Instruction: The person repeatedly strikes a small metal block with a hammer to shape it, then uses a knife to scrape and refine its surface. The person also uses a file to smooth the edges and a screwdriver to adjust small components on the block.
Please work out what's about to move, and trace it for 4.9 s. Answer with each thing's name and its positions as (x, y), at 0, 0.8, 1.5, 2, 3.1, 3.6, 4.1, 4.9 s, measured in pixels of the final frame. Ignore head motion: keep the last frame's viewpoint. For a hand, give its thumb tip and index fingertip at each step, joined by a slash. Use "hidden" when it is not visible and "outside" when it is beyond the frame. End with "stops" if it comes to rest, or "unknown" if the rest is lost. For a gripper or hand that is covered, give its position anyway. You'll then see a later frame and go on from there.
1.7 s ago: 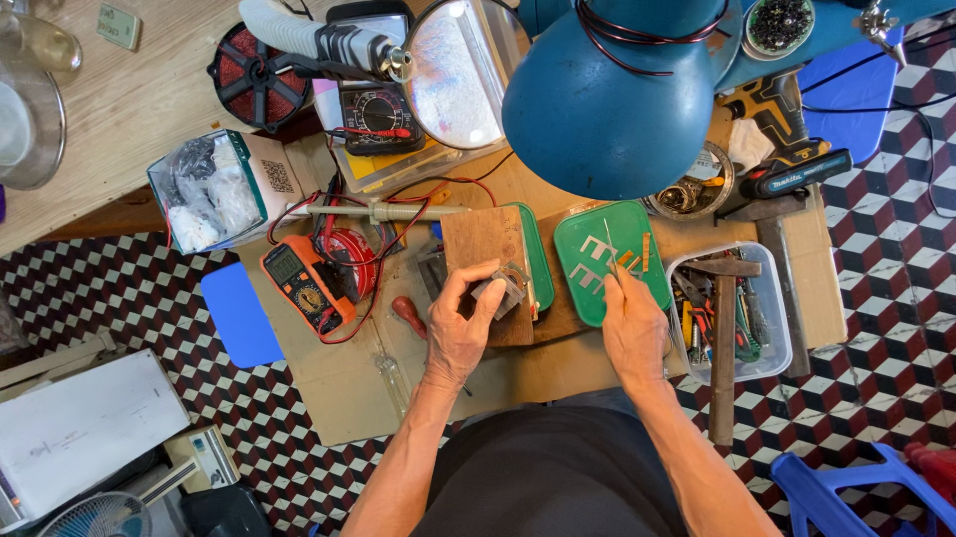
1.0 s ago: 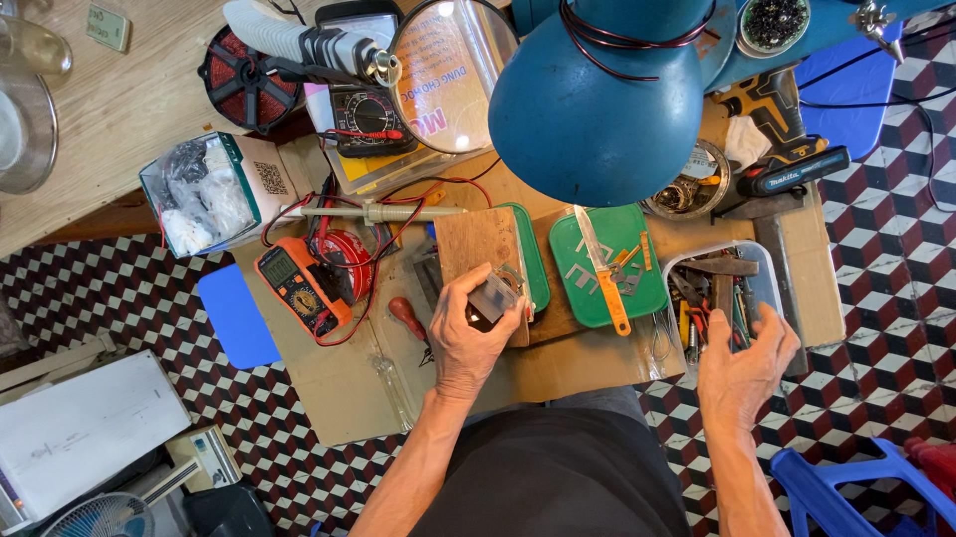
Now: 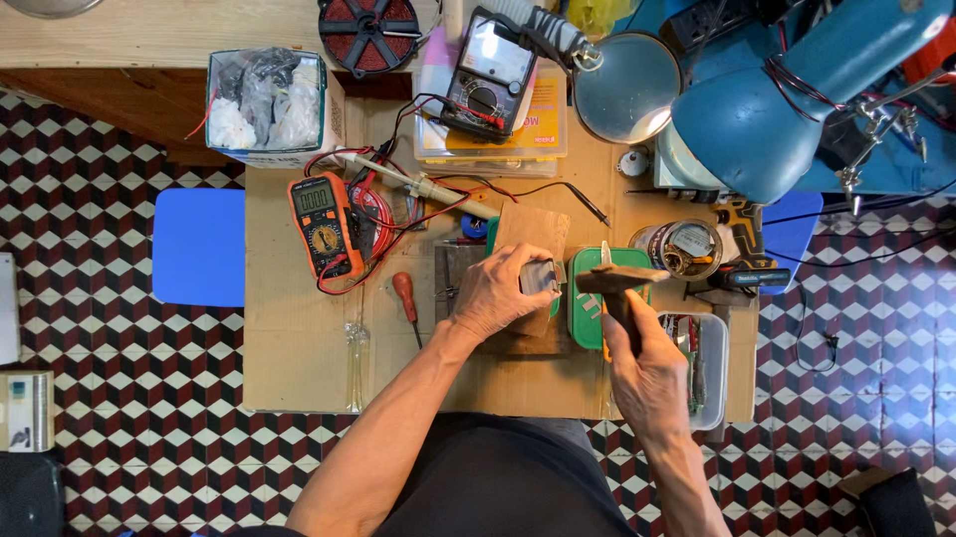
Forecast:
small gray laminated transformer block: (538, 277) (539, 273) (547, 271) (549, 271) (539, 267) (542, 265) (529, 254) (525, 249)
hammer with wooden handle: (621, 309) (564, 307) (569, 322) (578, 315) (580, 302) (586, 297) (700, 392) (680, 381)
left hand: (557, 294)/(543, 257) (557, 287)/(541, 252) (565, 289)/(547, 250) (570, 292)/(552, 247) (549, 287)/(547, 247) (552, 284)/(548, 244) (534, 253)/(530, 223) (520, 246)/(528, 232)
right hand: (612, 321)/(627, 292) (572, 293)/(585, 264) (582, 309)/(597, 279) (584, 303)/(599, 276) (575, 294)/(586, 267) (578, 292)/(588, 264) (683, 393)/(707, 370) (667, 387)/(688, 369)

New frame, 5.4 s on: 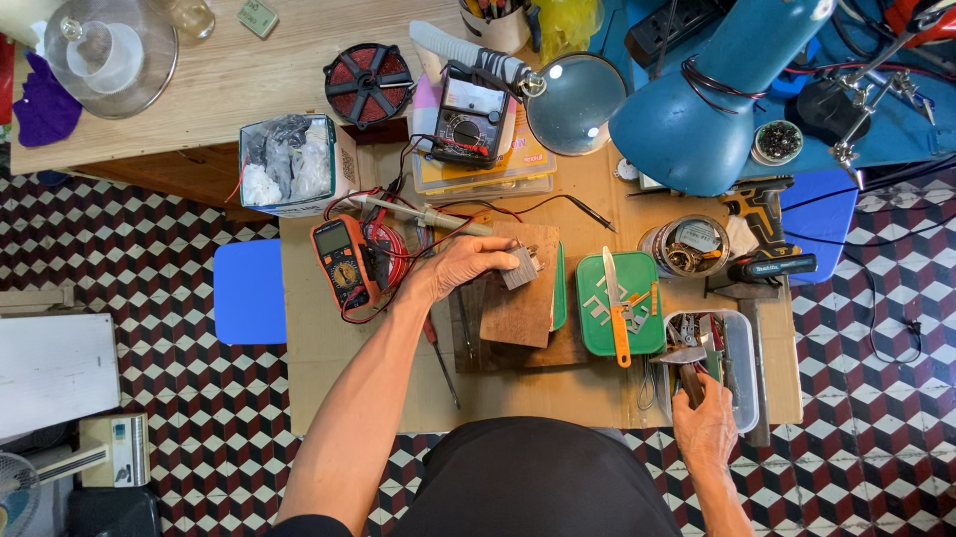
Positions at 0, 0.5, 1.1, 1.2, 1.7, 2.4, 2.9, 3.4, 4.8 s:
small gray laminated transformer block: (520, 267) (517, 266) (517, 267) (517, 268) (518, 273) (519, 284) stops
hammer with wooden handle: (690, 383) (689, 383) (688, 385) (689, 385) (699, 373) (707, 399) stops
knife with orange handle: (615, 307) (615, 307) (615, 307) (615, 307) (615, 307) (640, 286) (662, 274) (647, 253) (647, 253)
left hand: (512, 262)/(519, 248) (510, 260)/(517, 248) (510, 260)/(517, 249) (510, 260)/(517, 249) (514, 275)/(514, 247) (524, 300)/(519, 262) stops
right hand: (682, 393)/(698, 378) (680, 390)/(698, 377) (678, 391)/(696, 376) (679, 392)/(698, 377) (684, 370)/(702, 355) (616, 326)/(630, 316) (642, 310)/(649, 295) (591, 321)/(609, 312) (612, 298)/(616, 296)

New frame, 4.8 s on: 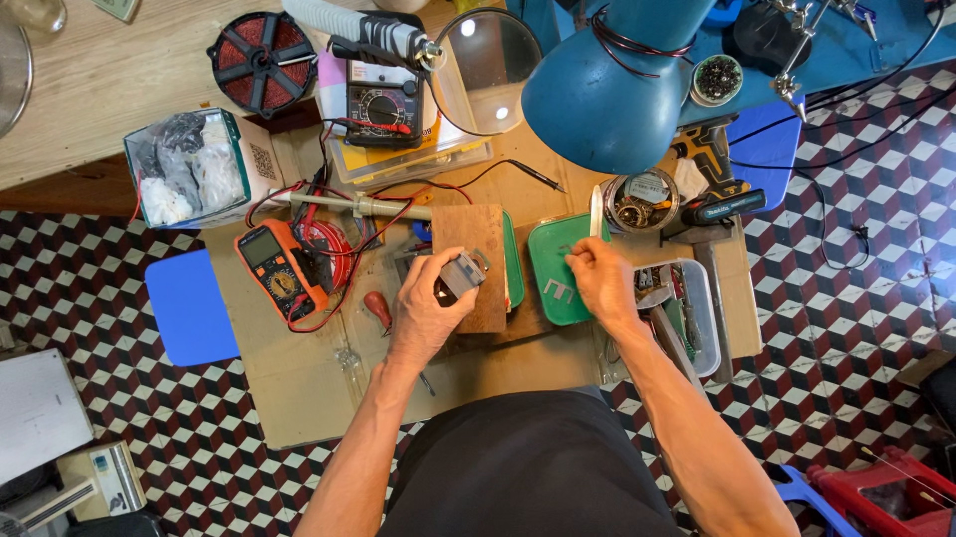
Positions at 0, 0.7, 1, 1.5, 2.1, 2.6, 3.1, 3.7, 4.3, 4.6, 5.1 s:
thin E-shaped metal plate: hidden (508, 266) (508, 255) (499, 252) (501, 242) (498, 245) (497, 249) (509, 243) (493, 263) (494, 262) (503, 254)
left hand: (473, 291)/(458, 250) (475, 292)/(457, 250) (473, 294)/(456, 250) (465, 273)/(465, 245) (465, 263)/(473, 245) (465, 263)/(474, 253) (465, 261)/(475, 254) (472, 277)/(475, 246) (486, 298)/(471, 258) (492, 296)/(473, 257) (499, 296)/(472, 252)
right hand: (571, 260)/(575, 257) (518, 265)/(514, 264) (523, 252)/(517, 250) (520, 244)/(510, 238) (517, 227)/(510, 218) (516, 230)/(510, 214) (512, 234)/(508, 218) (526, 235)/(524, 221) (507, 274)/(510, 265) (503, 276)/(506, 265) (517, 272)/(519, 268)

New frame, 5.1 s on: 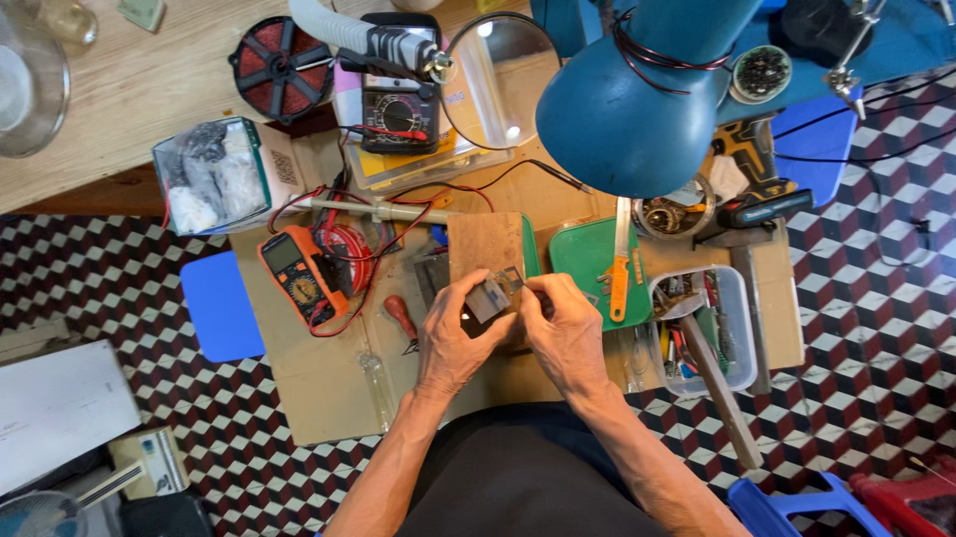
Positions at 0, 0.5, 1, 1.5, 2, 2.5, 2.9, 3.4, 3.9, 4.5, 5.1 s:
hammer with wooden handle: (710, 367) (710, 367) (695, 344) (494, 344) (463, 348) (441, 353) (445, 362) (452, 374) (426, 370) (433, 385) (490, 365)
thin E-shaped metal plate: (512, 277) (576, 277) stops
right hand: (527, 296)/(529, 292) (618, 298)/(613, 293) (693, 347)/(712, 334) (525, 331)/(529, 296) (504, 329)/(505, 303) (499, 320)/(502, 290) (506, 329)/(514, 298) (515, 345)/(516, 316) (501, 328)/(504, 299) (514, 340)/(516, 323) (554, 325)/(561, 301)

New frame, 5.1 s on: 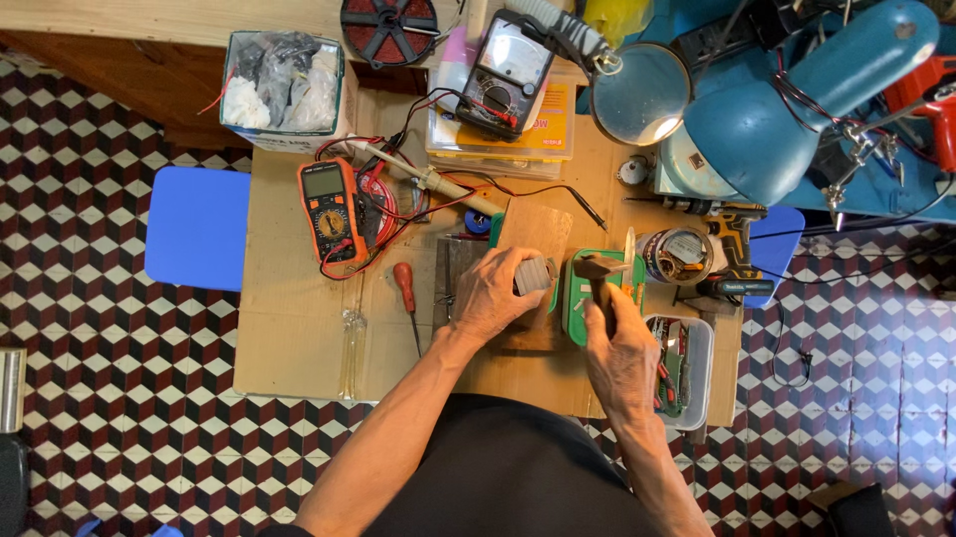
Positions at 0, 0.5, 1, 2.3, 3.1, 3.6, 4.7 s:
hammer with wooden handle: (603, 295) (691, 382) (674, 393) stops
knife with orange handle: (627, 272) (627, 272) (632, 282) (566, 290) stops
right hand: (592, 311)/(600, 295) (666, 387)/(688, 379) (615, 298)/(638, 284) (576, 329)/(569, 292) (575, 325)/(567, 285) stops

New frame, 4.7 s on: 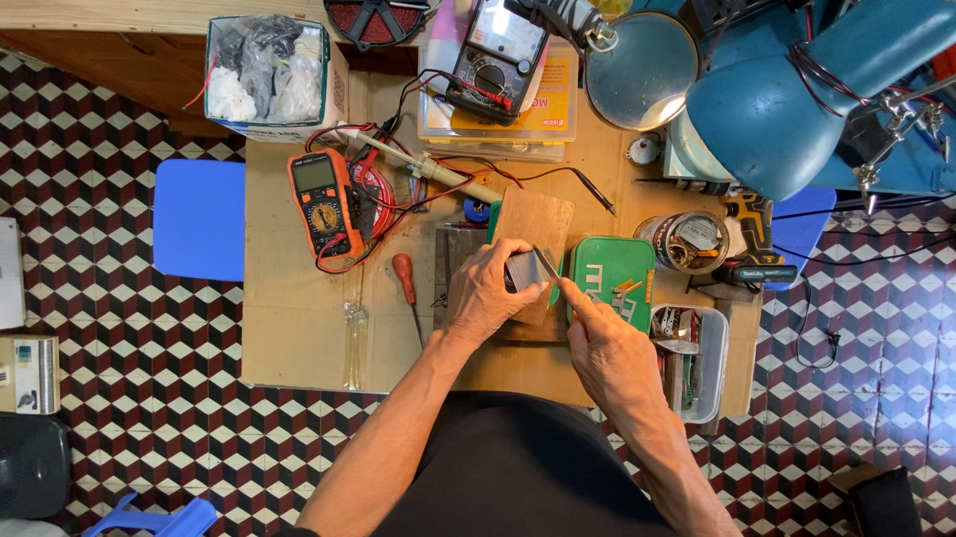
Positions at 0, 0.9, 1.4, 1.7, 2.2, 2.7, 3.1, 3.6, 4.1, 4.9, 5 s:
right hand: (575, 323)/(566, 280) (570, 325)/(565, 282) (565, 301)/(560, 291) (562, 308)/(562, 288) (562, 309)/(562, 286) (558, 307)/(555, 289) stops

